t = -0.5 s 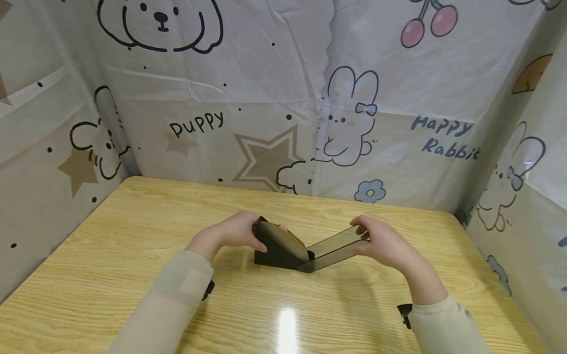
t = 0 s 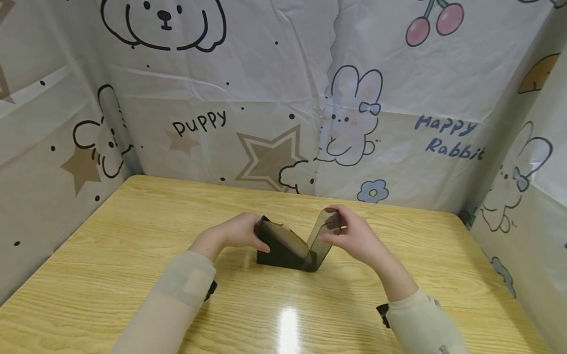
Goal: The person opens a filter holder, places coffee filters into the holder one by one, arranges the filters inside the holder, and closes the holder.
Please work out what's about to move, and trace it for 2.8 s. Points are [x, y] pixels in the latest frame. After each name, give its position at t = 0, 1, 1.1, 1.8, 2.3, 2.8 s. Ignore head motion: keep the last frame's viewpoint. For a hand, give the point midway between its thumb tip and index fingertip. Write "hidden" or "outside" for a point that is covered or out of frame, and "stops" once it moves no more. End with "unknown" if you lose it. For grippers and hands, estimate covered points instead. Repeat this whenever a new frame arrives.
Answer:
left hand: [261, 242] [265, 243] [265, 243] [265, 242] [265, 242] [274, 241]
right hand: [315, 222] [286, 232] [285, 234] [280, 236] [279, 237] [288, 236]

